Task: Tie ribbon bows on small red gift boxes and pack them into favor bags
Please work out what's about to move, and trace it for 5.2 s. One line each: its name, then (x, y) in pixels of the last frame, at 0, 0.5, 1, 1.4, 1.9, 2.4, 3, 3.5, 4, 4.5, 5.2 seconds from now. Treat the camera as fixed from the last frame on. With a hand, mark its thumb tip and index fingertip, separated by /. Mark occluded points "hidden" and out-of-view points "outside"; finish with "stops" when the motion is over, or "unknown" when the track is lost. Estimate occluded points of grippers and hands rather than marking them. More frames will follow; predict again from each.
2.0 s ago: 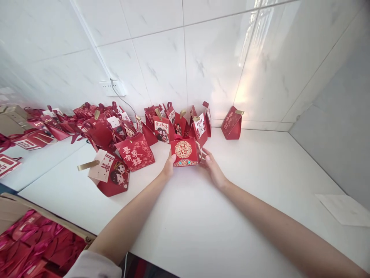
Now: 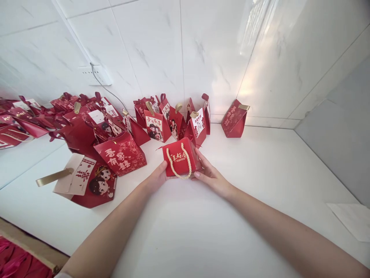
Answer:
red gift box with ribbon bow and rope handles: (180, 158) (166, 152) (172, 154) (178, 154) (175, 159) (172, 156) (175, 156) (180, 157) stops
left hand: (166, 158)/(180, 155) (153, 151)/(174, 154) (160, 153)/(179, 157) (164, 157)/(173, 152) (161, 154)/(173, 153) (157, 151)/(171, 150) (160, 152)/(172, 153) (166, 158)/(176, 156) (169, 163)/(176, 153) (169, 163)/(177, 154) (168, 163)/(178, 155)
right hand: (196, 173)/(197, 148) (195, 173)/(191, 160) (194, 176)/(190, 167) (198, 172)/(193, 155) (198, 174)/(192, 156) stops

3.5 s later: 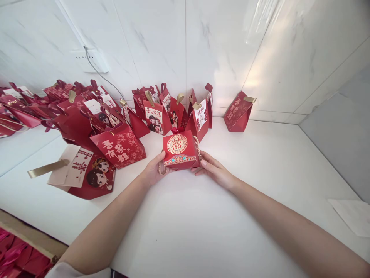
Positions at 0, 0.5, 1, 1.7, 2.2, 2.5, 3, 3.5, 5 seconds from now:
red gift box with ribbon bow and rope handles: (180, 150) (182, 151) (182, 151) (182, 151) (182, 151) (183, 151) (183, 152) (183, 152) (180, 140)
left hand: (166, 151)/(176, 149) (169, 156)/(176, 146) (168, 156)/(177, 147) (168, 156)/(178, 148) (168, 156)/(178, 147) (169, 156)/(178, 147) (169, 156)/(179, 149) (168, 156)/(179, 149) (164, 148)/(171, 142)

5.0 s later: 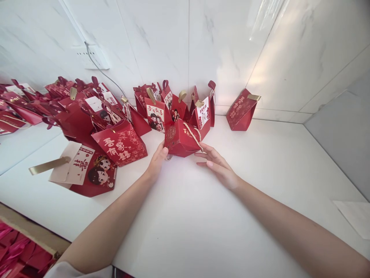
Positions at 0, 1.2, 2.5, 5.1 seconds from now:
red gift box with ribbon bow and rope handles: (182, 138) (175, 140) (176, 178) hidden
left hand: (165, 146)/(172, 140) (160, 144)/(177, 142) (174, 136)/(171, 141) unknown
right hand: (206, 161)/(200, 144) (201, 165)/(198, 152) (211, 154)/(205, 152) (204, 166)/(202, 160)

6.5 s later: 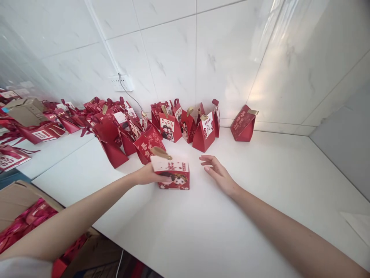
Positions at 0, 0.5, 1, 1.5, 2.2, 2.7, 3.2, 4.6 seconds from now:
red favor bag with cartoon couple and cream flap: (172, 172) (200, 153) (201, 154) (196, 149) (182, 135) stops
red favor bag with window and white wedding card: (204, 131) (204, 131) (204, 131) (204, 131) (205, 128) (209, 157) (204, 152) (207, 148)
left hand: (170, 181)/(176, 169) (190, 150)/(197, 151) (189, 150)/(196, 153) (188, 145)/(188, 139) (176, 147)/(180, 137) (202, 160)/(199, 143) unknown
right hand: (205, 166)/(203, 158) (210, 156)/(208, 149) (210, 157)/(207, 151) (204, 165)/(202, 159) (207, 130)/(213, 114) (226, 148)/(215, 148) (212, 163)/(212, 147) (218, 158)/(219, 145)

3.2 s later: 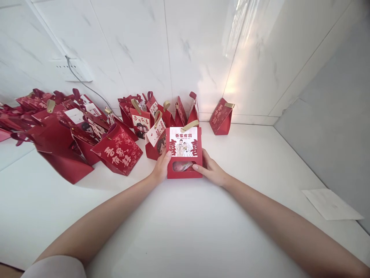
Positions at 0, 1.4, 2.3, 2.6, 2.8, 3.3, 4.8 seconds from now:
red favor bag with window and white wedding card: (184, 153) (188, 148) (182, 148) (196, 154) (192, 153) (189, 151) (191, 165)
right hand: (194, 165)/(193, 146) (200, 159)/(200, 144) (214, 151)/(203, 145) (208, 153)/(203, 144) (200, 155)/(199, 145) (196, 157)/(196, 146) (202, 164)/(195, 153)

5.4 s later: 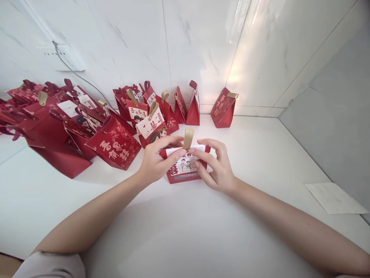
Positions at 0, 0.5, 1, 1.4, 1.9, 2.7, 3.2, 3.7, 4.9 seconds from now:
red favor bag with window and white wedding card: (186, 164) (184, 165) (184, 168) (184, 168) (187, 168) (189, 174) (190, 174) (191, 172) (188, 165)
left hand: (183, 153)/(183, 142) (182, 155)/(186, 157) (182, 156)/(181, 164) (182, 156)/(178, 164) (189, 163)/(189, 156) (193, 163)/(189, 163) (194, 165)/(190, 162) (192, 168)/(187, 161) (188, 163)/(184, 153)
right hand: (199, 162)/(190, 151) (198, 162)/(187, 152) (198, 164)/(187, 156) (196, 165)/(186, 156) (207, 161)/(200, 150) (193, 163)/(183, 145) (209, 145)/(206, 142) (226, 138)/(212, 136) (206, 150)/(212, 134)

